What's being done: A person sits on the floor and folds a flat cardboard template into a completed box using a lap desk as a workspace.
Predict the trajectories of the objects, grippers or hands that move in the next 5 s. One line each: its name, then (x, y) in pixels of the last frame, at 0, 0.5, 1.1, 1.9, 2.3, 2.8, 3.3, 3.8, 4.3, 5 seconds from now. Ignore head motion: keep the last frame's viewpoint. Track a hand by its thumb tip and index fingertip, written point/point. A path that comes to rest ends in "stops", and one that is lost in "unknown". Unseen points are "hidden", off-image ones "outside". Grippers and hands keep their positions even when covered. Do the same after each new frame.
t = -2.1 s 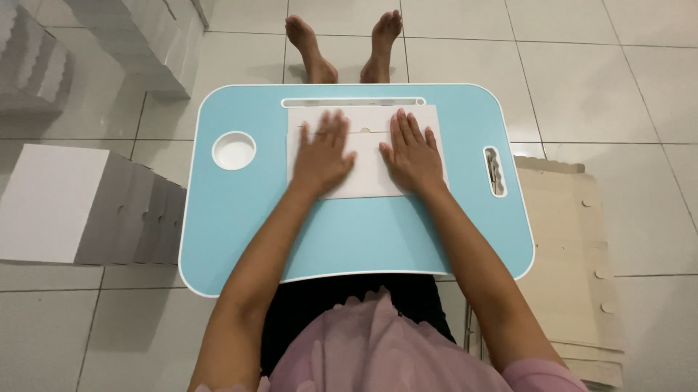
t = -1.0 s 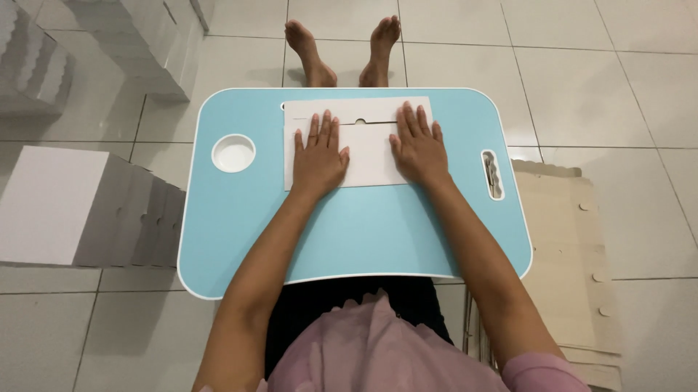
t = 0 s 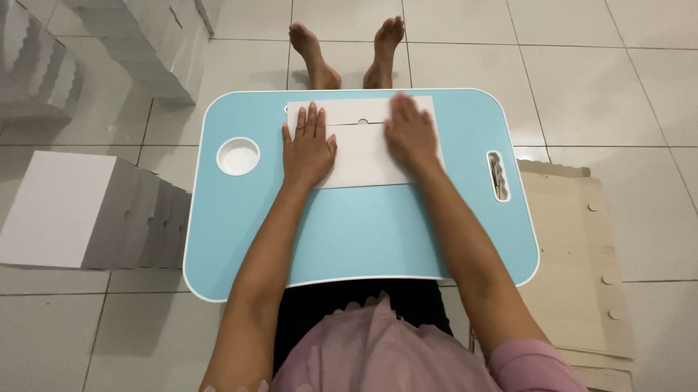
white and brown cardboard box template: (363, 143) (366, 139) (362, 143) (363, 142) (366, 145) (369, 156) (374, 188) (371, 180) stops
left hand: (331, 136)/(321, 111) (378, 125)/(371, 98) (325, 123)/(313, 100) (316, 127)/(314, 116) (341, 143)/(330, 123) (336, 141)/(331, 135) (361, 260)/(367, 236) (321, 260)/(314, 214) (303, 256)/(309, 244) (374, 270)/(381, 243)
right hand: (389, 120)/(394, 100) (405, 114)/(416, 95) (360, 129)/(369, 106) (400, 125)/(404, 118) (393, 126)/(410, 124) (407, 136)/(430, 134) (403, 271)/(396, 242) (435, 253)/(441, 214) (459, 243)/(450, 236) (410, 265)/(407, 254)

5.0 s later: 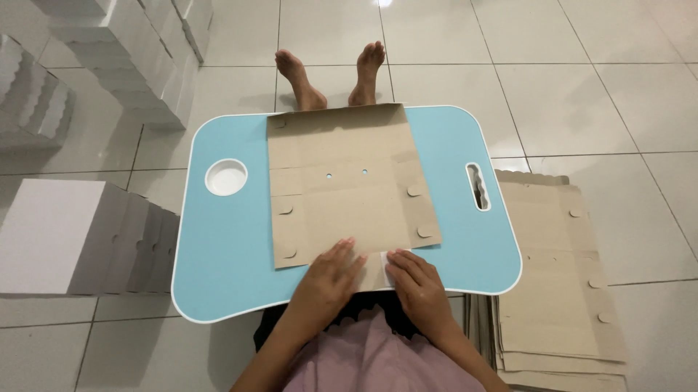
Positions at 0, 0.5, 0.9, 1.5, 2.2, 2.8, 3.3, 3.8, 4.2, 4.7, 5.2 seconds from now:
white and brown cardboard box template: (349, 194) (347, 194) (349, 193) (348, 196) (347, 198) (352, 198) (360, 206) stops
left hand: (356, 284)/(362, 257) (379, 291)/(385, 253) (379, 288)/(387, 255) (382, 290)/(389, 257) (294, 230)/(293, 204) (368, 207)/(369, 175) (385, 223)/(386, 192) (385, 230)/(385, 197) (341, 176)/(341, 154) (281, 148)/(281, 125) (319, 153)/(300, 124)
right hand: (391, 277)/(388, 266) (463, 209)/(460, 191) (420, 185)/(421, 158) (376, 184)/(384, 162) (366, 193)/(376, 164) (367, 192)/(376, 164) (417, 132)/(417, 125) (381, 129)/(379, 120) (362, 139)/(376, 120) (364, 137)/(371, 121) (372, 138)/(408, 108)

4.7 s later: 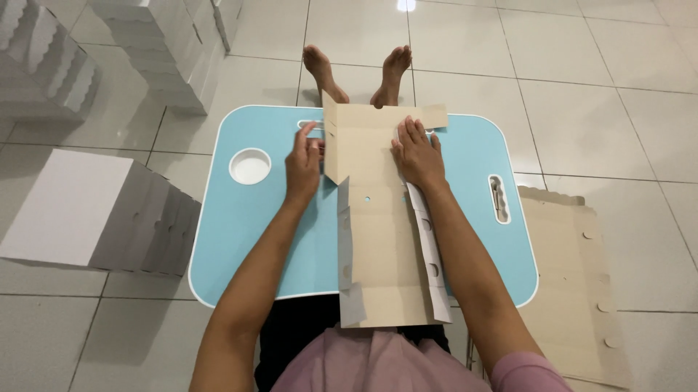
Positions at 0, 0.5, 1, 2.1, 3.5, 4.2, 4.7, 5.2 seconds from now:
white and brown cardboard box template: (383, 211) (381, 207) (383, 207) (380, 205) (390, 211) (382, 196) stops
left hand: (314, 143)/(316, 121) (347, 152)/(331, 121) (349, 146)/(336, 103) (331, 152)/(326, 130) (352, 221)/(331, 180) (355, 232)/(346, 196) (342, 298)/(333, 258) (339, 297)/(331, 263)
right hand: (394, 140)/(401, 125) (401, 141)/(441, 115) (393, 134)/(416, 107) (389, 136)/(407, 119) (419, 285)/(429, 247) (405, 268)/(413, 232) (405, 274)/(412, 248) (405, 307)/(406, 282)

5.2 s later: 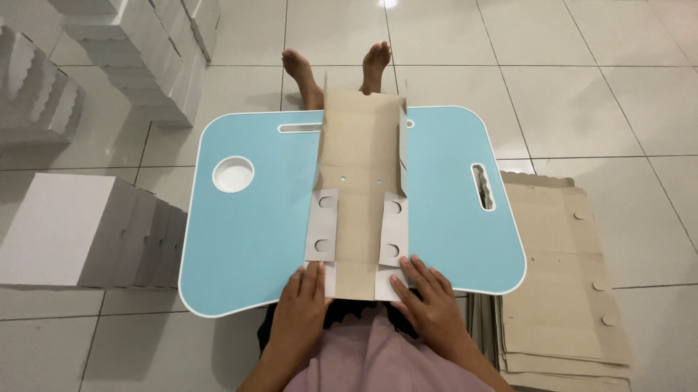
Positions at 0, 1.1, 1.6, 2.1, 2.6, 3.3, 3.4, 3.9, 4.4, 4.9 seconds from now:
white and brown cardboard box template: (360, 195) (349, 195) (349, 192) (342, 180) (329, 161) (333, 166) (333, 166) (366, 160) stops
left hand: (329, 297)/(318, 265) (321, 273)/(316, 252) (296, 250)/(292, 229) (389, 268)/(379, 242) (356, 231)/(354, 209) (377, 238)/(376, 222) (378, 237)/(381, 226) (343, 217)/(342, 191) (347, 228)/(337, 196) (361, 224)/(344, 194)
right hand: (394, 301)/(393, 276) (388, 291)/(398, 266) (405, 239)/(418, 249) (388, 229)/(401, 249) (383, 219)/(378, 200) (374, 212)/(365, 210) (378, 210)/(378, 224) (398, 206)/(410, 201) (370, 234)/(370, 224) (370, 229)/(367, 216)

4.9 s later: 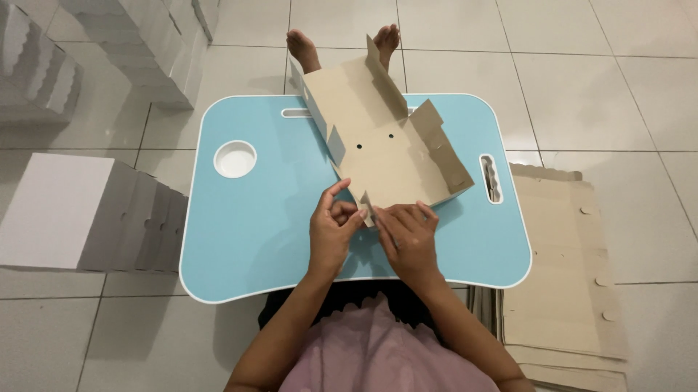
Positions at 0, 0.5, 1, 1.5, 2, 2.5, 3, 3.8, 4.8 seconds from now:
white and brown cardboard box template: (378, 145) (347, 143) (345, 138) (346, 135) (346, 135) (347, 136) (349, 136) (353, 140) (377, 142)
left hand: (366, 214)/(349, 181) (311, 172)/(301, 142) (415, 118)/(411, 121) (378, 115)/(390, 105) (380, 145)/(391, 131) (381, 150)/(391, 135) (391, 155)/(398, 136) (358, 143)/(364, 121) (321, 158)/(313, 144)
right hand: (375, 219)/(371, 206) (398, 150)/(408, 156) (400, 149)/(408, 166) (409, 138)/(408, 146) (401, 139)/(403, 149) (399, 145)/(398, 148) (397, 147)/(396, 150) (405, 141)/(406, 135) (344, 152)/(340, 157)

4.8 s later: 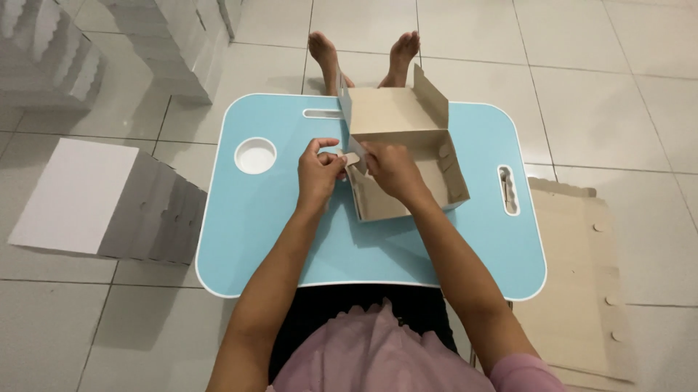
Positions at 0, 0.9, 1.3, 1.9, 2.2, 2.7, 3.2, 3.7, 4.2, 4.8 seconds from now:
white and brown cardboard box template: (400, 148) (402, 148) (398, 151) (383, 156) (397, 155) (399, 142) (395, 150) (383, 145) (371, 126) (367, 132)
left hand: (344, 161)/(337, 146) (349, 157)/(342, 144) (350, 152)/(342, 148) (327, 116)/(334, 130) (355, 134)/(351, 133) (351, 134)/(347, 134) (358, 143)/(344, 139) (442, 121)/(436, 122) (425, 123)/(433, 113) (418, 143)/(431, 123)
right hand: (367, 156)/(364, 160) (369, 159)/(359, 147) (355, 180)/(344, 163) (457, 126)/(450, 126) (446, 126)/(440, 127) (437, 131)/(460, 106) (420, 138)/(469, 109) (401, 157)/(437, 122) (425, 150)/(440, 116) (445, 141)/(434, 137)

